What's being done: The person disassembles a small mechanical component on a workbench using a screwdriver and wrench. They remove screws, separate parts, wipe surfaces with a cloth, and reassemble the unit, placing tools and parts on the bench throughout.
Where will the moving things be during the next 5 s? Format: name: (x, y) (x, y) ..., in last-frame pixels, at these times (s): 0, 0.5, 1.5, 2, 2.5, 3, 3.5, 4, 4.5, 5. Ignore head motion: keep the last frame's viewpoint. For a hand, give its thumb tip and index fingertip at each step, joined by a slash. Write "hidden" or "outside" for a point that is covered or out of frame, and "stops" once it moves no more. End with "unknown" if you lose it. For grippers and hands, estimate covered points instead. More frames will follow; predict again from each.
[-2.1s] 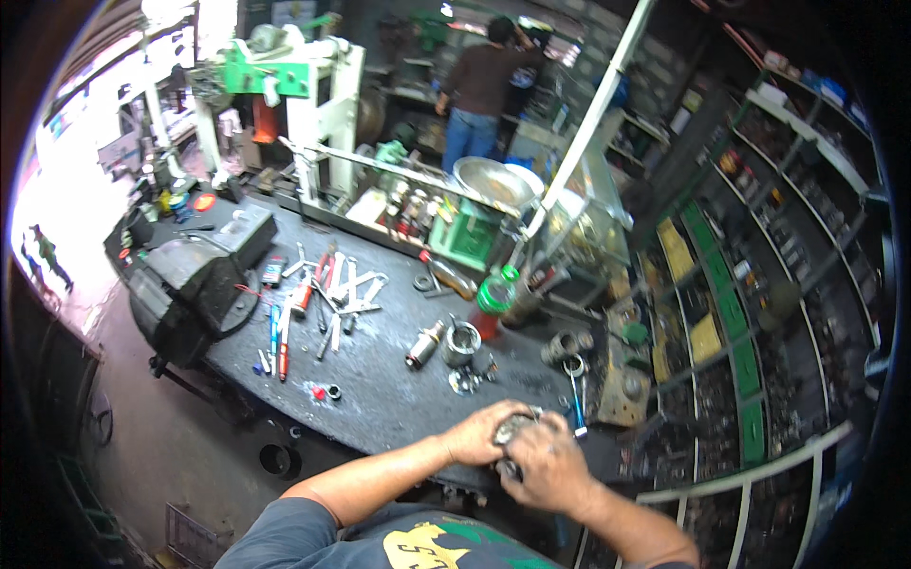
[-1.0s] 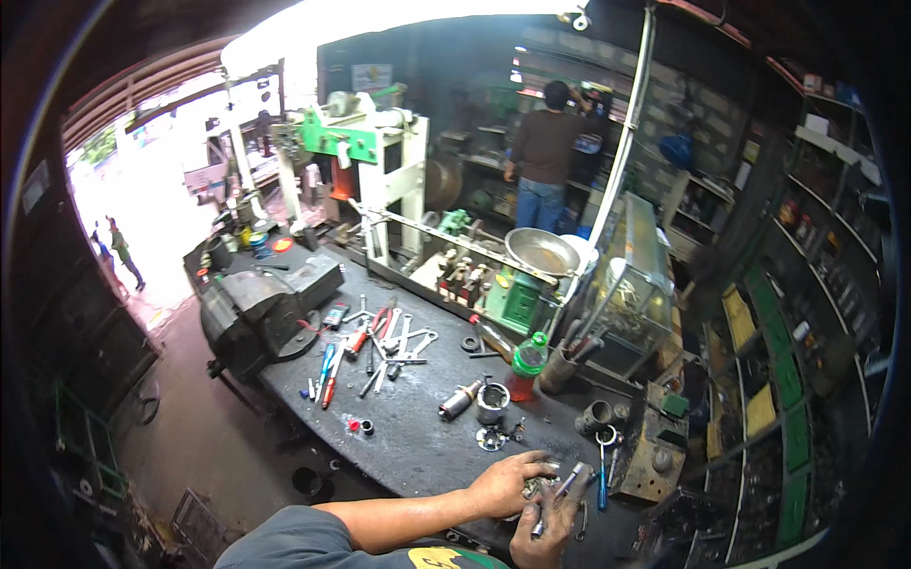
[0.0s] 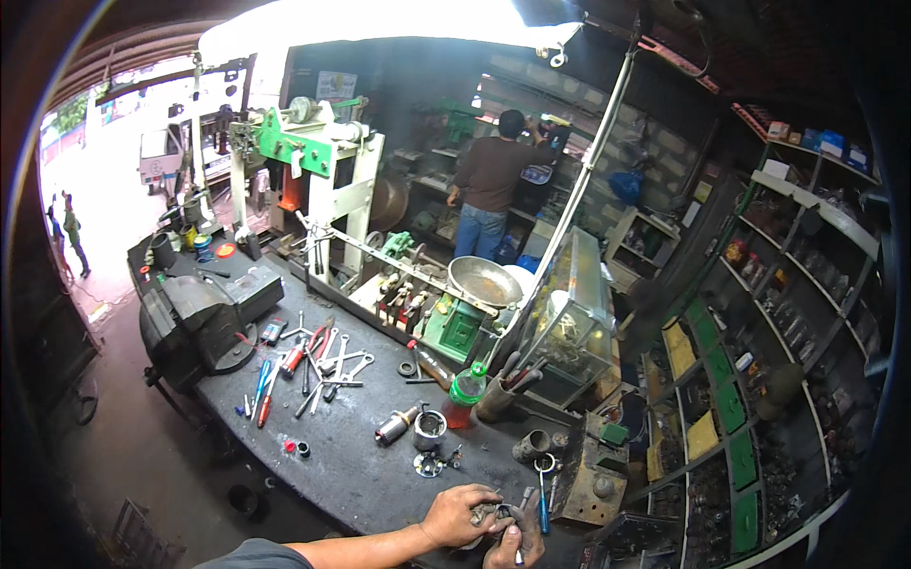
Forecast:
metal starter motor housing: (498, 518) (504, 517) (482, 518) (475, 524) (474, 521) (472, 520) (486, 521) (480, 517) (462, 515) (455, 512)
dirty grey cloth: (483, 514) (484, 517) (443, 521) (458, 519) (461, 515) hidden hidden hidden hidden hidden
slim silver socket wrench: (520, 538) (496, 527) (486, 493) (484, 483) (469, 490) hidden hidden hidden (485, 496) (478, 519)
left hand: (494, 515)/(499, 500) (498, 519)/(500, 496) (454, 513)/(455, 484) (469, 541)/(465, 495) (476, 538)/(470, 502) (476, 538)/(475, 489) (474, 538)/(478, 490) (473, 536)/(477, 490) (463, 533)/(462, 490) (462, 535)/(458, 490)
right hand: (517, 529)/(506, 517) (495, 514)/(507, 497) (505, 508)/(502, 496) (476, 506)/(480, 499) (479, 512)/(486, 498) (463, 507)/(468, 491) (517, 473)/(495, 472) (489, 511)/(476, 496) (483, 479)/(473, 473) (472, 512)/(469, 493)

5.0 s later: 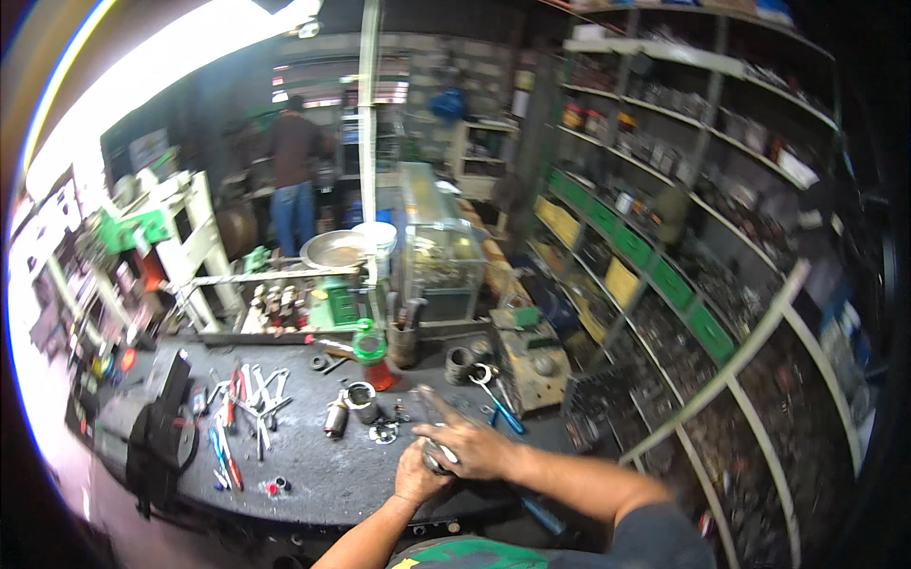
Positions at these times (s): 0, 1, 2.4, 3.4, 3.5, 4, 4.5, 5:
metal starter motor housing: (437, 458) (453, 450) (467, 442) (469, 436) (466, 435) (468, 435) (483, 443) (481, 444)
slim silver socket wrench: (444, 450) (457, 410) (441, 396) hidden hidden hidden hidden hidden
left hand: (457, 474)/(427, 438) (465, 467)/(444, 429) (450, 438)/(440, 417) (452, 433)/(448, 414) (451, 432)/(447, 413) (448, 431)/(445, 411) (472, 448)/(472, 418) (479, 452)/(474, 422)
right hand: (434, 446)/(420, 431) (455, 443)/(442, 427) (434, 412)/(442, 411) (478, 439)/(476, 426) (466, 443)/(470, 429) (481, 441)/(480, 431) (515, 419)/(510, 403) (481, 431)/(477, 424)

